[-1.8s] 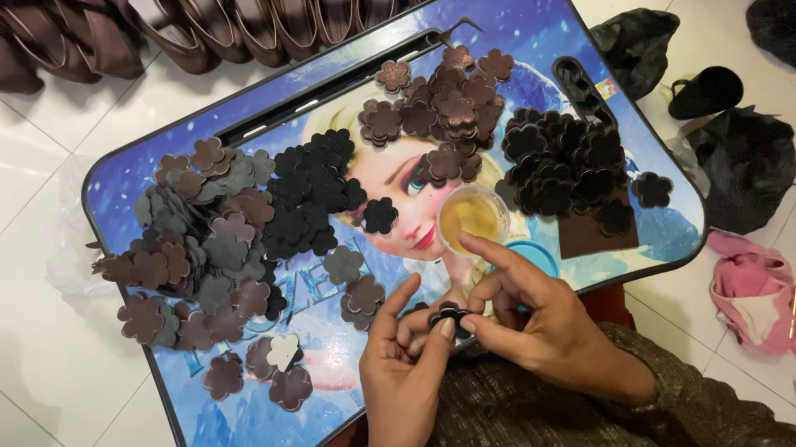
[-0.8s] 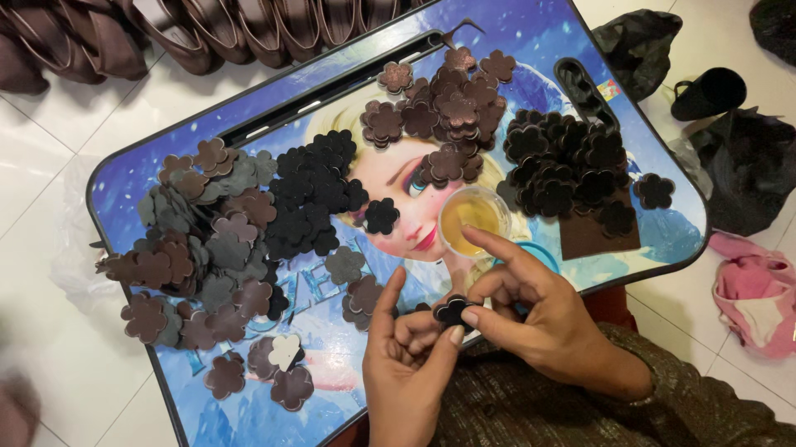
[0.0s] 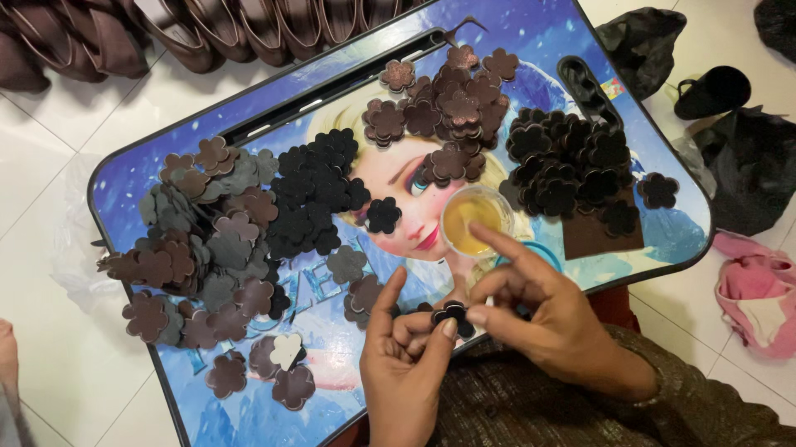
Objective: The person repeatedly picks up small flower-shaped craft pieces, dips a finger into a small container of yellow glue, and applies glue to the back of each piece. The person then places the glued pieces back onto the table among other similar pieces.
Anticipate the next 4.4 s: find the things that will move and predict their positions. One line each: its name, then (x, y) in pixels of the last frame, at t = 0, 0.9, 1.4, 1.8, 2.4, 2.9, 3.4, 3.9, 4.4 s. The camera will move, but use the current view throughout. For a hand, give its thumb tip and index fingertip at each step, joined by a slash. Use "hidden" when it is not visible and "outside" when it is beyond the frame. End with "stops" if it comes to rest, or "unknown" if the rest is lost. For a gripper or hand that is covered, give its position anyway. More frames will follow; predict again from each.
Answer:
layered black and brown flower piece: (451, 319) (448, 318) (441, 326) (431, 332) (439, 341) hidden hidden hidden hidden
black flower cutout with white back: hidden hidden hidden hidden hidden hidden hidden (338, 265) (353, 301)
left hand: (449, 326)/(400, 275) (446, 332)/(397, 279) (428, 334)/(393, 285) (429, 339)/(389, 289) (432, 348)/(399, 299) (298, 312)/(283, 290) (370, 250)/(349, 223) (328, 261)/(326, 242) (340, 307)/(332, 276)
right hand: (476, 320)/(476, 230) (464, 324)/(464, 237) (455, 328)/(457, 245) (446, 337)/(447, 251) (449, 353)/(447, 262) (551, 198)/(640, 114) (462, 284)/(464, 235) (427, 301)/(435, 240) (446, 332)/(460, 271)

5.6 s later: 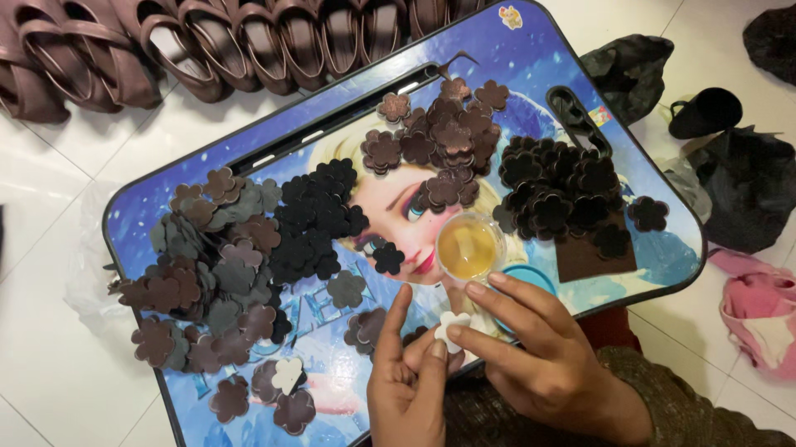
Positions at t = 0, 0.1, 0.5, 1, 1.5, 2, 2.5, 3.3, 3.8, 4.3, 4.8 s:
black flower cutout with white back: (453, 330) (451, 327) (451, 331) (454, 337) (469, 341) (472, 330) (474, 341) (477, 338) (471, 344) (461, 346) (469, 343)
brown flower cutout: (368, 327) (368, 327) (368, 327) (368, 327) (368, 327) (368, 326) (419, 334) (473, 332) (470, 341) (464, 346) (474, 344)
left hand: (438, 343)/(402, 290) (438, 343)/(401, 290) (432, 341)/(392, 285) (433, 344)/(390, 286) (427, 344)/(403, 301) (373, 330)/(357, 312) (411, 335)/(399, 300) (435, 336)/(434, 294) (437, 342)/(422, 292) (458, 350)/(402, 298) (471, 358)/(390, 300)
right hand: (489, 345)/(456, 328) (487, 349)/(454, 333) (479, 340)/(452, 324) (494, 336)/(491, 322) (495, 344)/(503, 295) (500, 338)/(509, 269) (501, 344)/(506, 262) (498, 334)/(500, 249) (491, 342)/(494, 253) (503, 331)/(502, 252) (492, 351)/(486, 271)

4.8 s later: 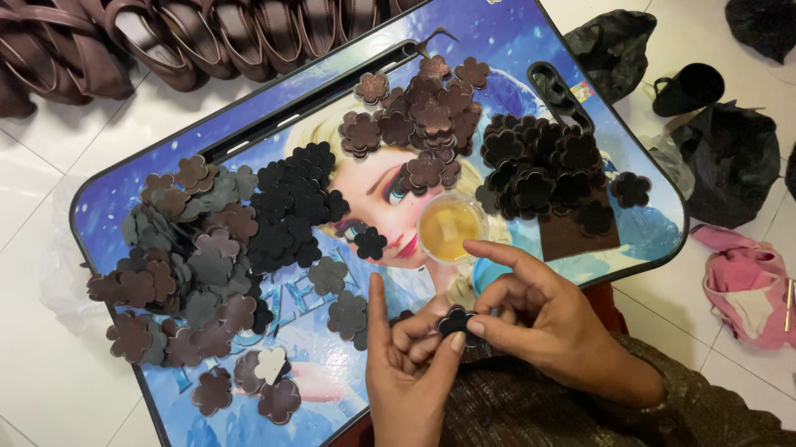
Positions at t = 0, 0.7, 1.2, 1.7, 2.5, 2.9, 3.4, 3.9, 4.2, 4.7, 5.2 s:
black flower cutout with white back: (455, 323) (456, 327) (457, 329) (458, 329) (459, 330) (460, 329) (465, 335) (550, 205) hidden hidden hidden
brown flower cutout: (455, 320) (456, 326) (457, 328) (458, 329) (459, 330) (460, 329) (465, 335) (550, 205) hidden hidden hidden
left hand: (457, 337)/(375, 283) (450, 338)/(381, 284) (437, 331)/(381, 282) (453, 336)/(381, 282) (468, 346)/(382, 279) (470, 344)/(387, 280) (468, 348)/(386, 280) (324, 345)/(283, 313) (348, 333)/(329, 313) (356, 318)/(330, 301) (386, 250)/(372, 233)
right hand: (478, 329)/(470, 250) (471, 332)/(462, 250) (470, 333)/(464, 245) (477, 333)/(476, 239) (481, 322)/(480, 231) (473, 326)/(470, 236) (472, 342)/(467, 247) (565, 208)/(628, 113) (558, 209)/(634, 116) (494, 251)/(502, 192) (454, 274)/(452, 226)

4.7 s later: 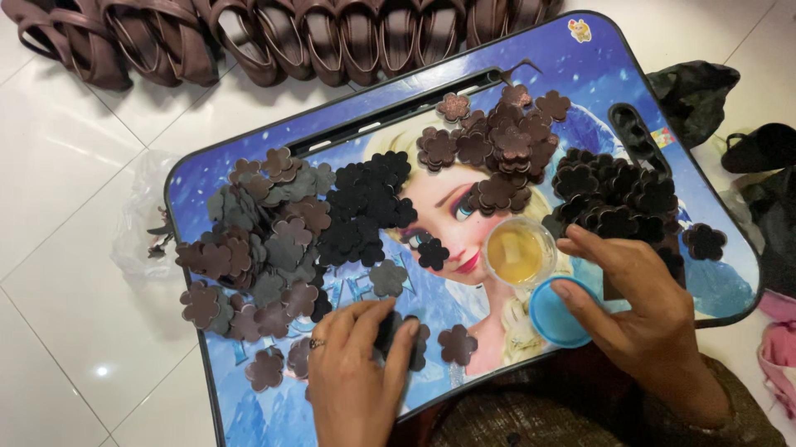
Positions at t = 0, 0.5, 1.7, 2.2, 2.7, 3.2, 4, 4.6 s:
black flower cutout with white back: (432, 253) (432, 246) (470, 320) (481, 336) (475, 336) (477, 345) (491, 368) (505, 346)
left hand: (410, 326)/(388, 305) (449, 266)/(438, 247) (456, 329)/(429, 292) (467, 344)/(427, 296) (459, 340)/(412, 294) (458, 341)/(416, 292) (468, 353)/(452, 308) (399, 301)/(396, 290)
right hand: (559, 284)/(577, 228) (515, 299)/(520, 253) (534, 360)/(526, 322) (525, 351)/(496, 332) (514, 347)/(493, 331) (532, 342)/(532, 323) (520, 373)/(540, 310) (532, 356)/(556, 282)

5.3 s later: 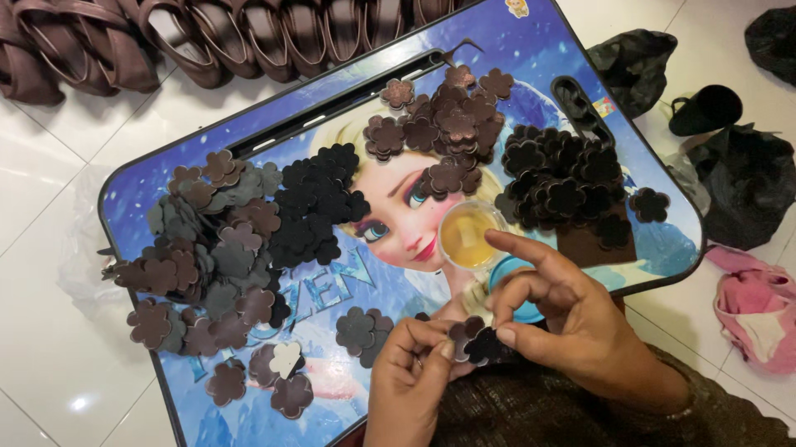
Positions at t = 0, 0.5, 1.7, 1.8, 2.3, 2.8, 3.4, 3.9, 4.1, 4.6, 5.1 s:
black flower cutout with white back: (486, 346) (477, 331) (474, 348) (476, 347) (475, 345) (467, 343) (471, 340) (471, 335) (474, 337) (476, 343) (484, 350)
brown flower cutout with gray back: (465, 337) (466, 328) (472, 345) (473, 345) (475, 345) (467, 343) (470, 340) (471, 335) (474, 337) (475, 343) (483, 350)
left hand: (448, 346)/(446, 348) (445, 344)/(454, 319) (436, 335)/(469, 331) (455, 347)/(468, 330) (462, 349)/(463, 328) (461, 346)/(449, 314) (462, 349)/(449, 313) (466, 348)/(448, 309) (468, 349)/(450, 308) (483, 354)/(459, 307) (481, 360)/(444, 306)
right hand: (503, 338)/(491, 239) (500, 323)/(493, 237) (494, 341)/(483, 239) (492, 340)/(484, 240) (500, 337)/(501, 238) (484, 345)/(481, 249) (486, 347)/(486, 244) (496, 332)/(498, 234) (505, 318)/(508, 226) (491, 341)/(488, 246) (490, 357)/(483, 254)

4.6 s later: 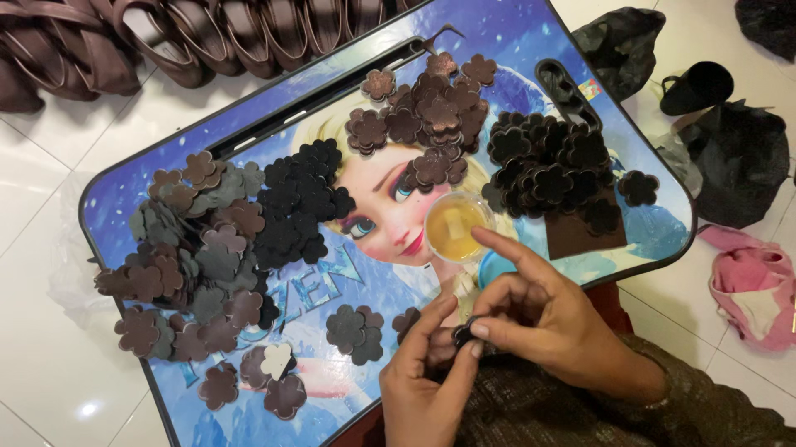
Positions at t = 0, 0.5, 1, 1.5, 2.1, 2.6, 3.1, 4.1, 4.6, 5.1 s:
black flower cutout with white back: (466, 335) (475, 341) (555, 180) (554, 172) stops
brown flower cutout with gray back: (466, 335) (475, 341) (556, 180) hidden hidden hidden hidden hidden hidden hidden
black flower cutout with white back: hidden hidden hidden hidden (331, 270) (415, 297) (443, 311) (453, 328) (463, 323) (457, 329)
left hand: (475, 345)/(450, 299) (475, 351)/(436, 298) (311, 340)/(299, 327) (278, 245)/(266, 230) (320, 282)/(316, 269) (410, 311)/(362, 270) (425, 320)/(371, 270) (429, 331)/(382, 280) (372, 334)/(351, 316) (366, 312)/(350, 317)
right hand: (481, 333)/(476, 236) (481, 348)/(471, 245) (573, 174)/(658, 73) (513, 258)/(512, 217) (454, 280)/(456, 217) (471, 300)/(487, 251) (486, 324)/(449, 309) (484, 323)/(484, 307) (488, 327)/(491, 272) (482, 335)/(478, 271)

